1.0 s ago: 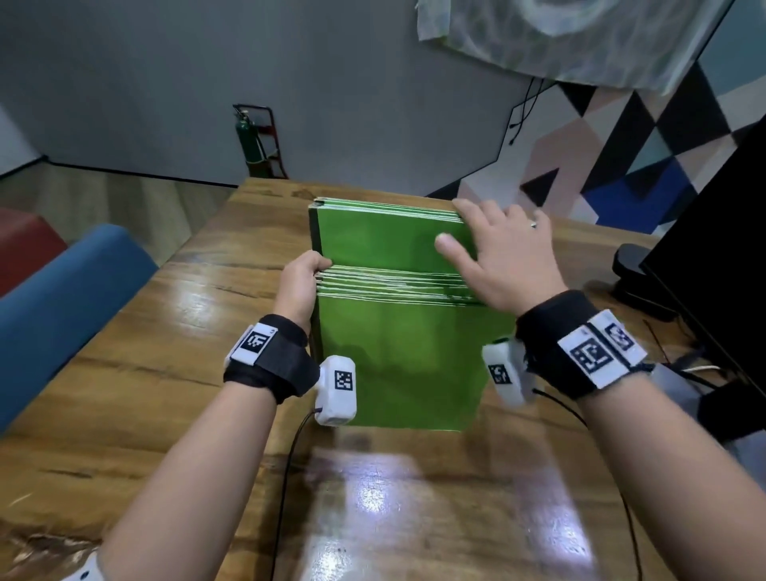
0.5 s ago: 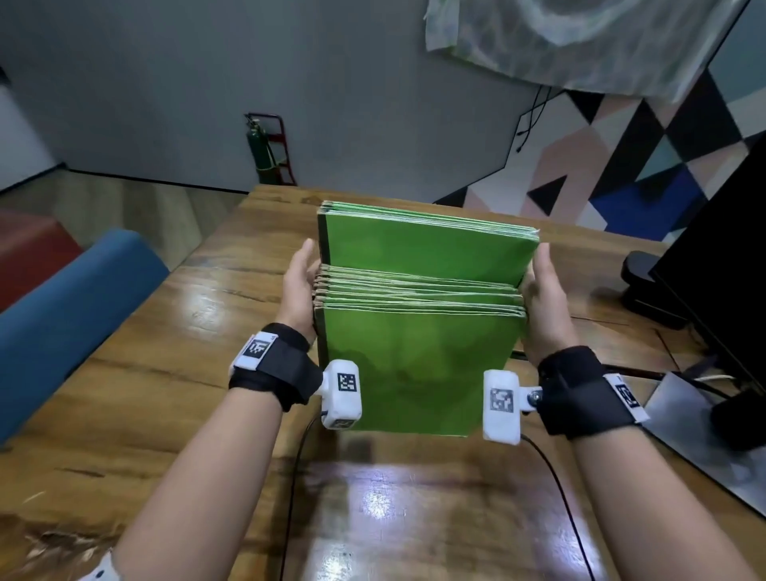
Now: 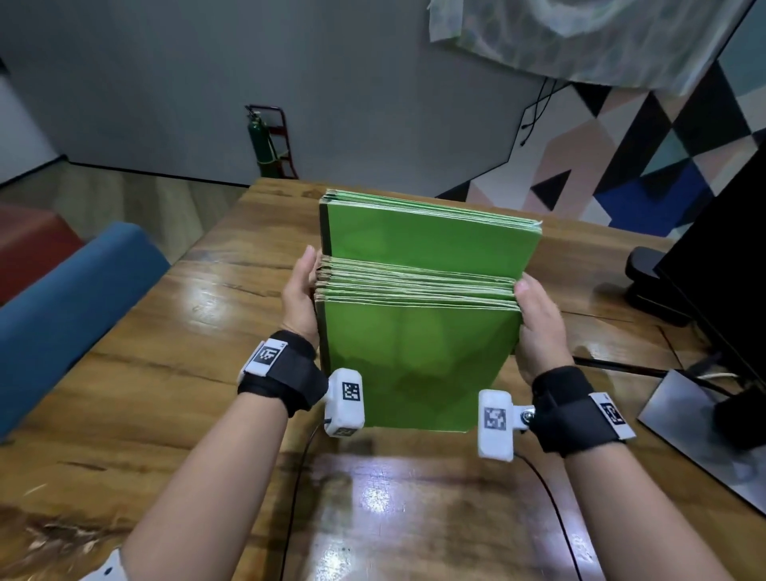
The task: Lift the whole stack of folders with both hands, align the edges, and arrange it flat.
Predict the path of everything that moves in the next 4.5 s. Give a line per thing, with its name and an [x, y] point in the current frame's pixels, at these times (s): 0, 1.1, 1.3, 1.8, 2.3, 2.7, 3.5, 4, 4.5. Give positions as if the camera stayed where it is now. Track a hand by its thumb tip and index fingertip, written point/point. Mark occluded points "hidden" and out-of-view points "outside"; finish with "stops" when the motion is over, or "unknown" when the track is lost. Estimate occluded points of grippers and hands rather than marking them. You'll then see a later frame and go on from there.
stack of green folders: [419, 311] [420, 311] [419, 310] [418, 308] [419, 313] [425, 311] [528, 388] stops
left hand: [325, 247]/[352, 253] [331, 261]/[348, 261] [341, 250]/[354, 255] [341, 257]/[335, 252] [353, 393]/[343, 356] [373, 378]/[349, 355] [500, 391]/[462, 383] [505, 395]/[468, 385] [503, 370]/[463, 372]
right hand: [515, 283]/[497, 273] [498, 277]/[494, 278] [501, 279]/[502, 284] [501, 285]/[508, 284] [450, 389]/[480, 373] [464, 373]/[488, 354] [573, 399]/[589, 407] [579, 398]/[591, 410] [579, 371]/[589, 389]

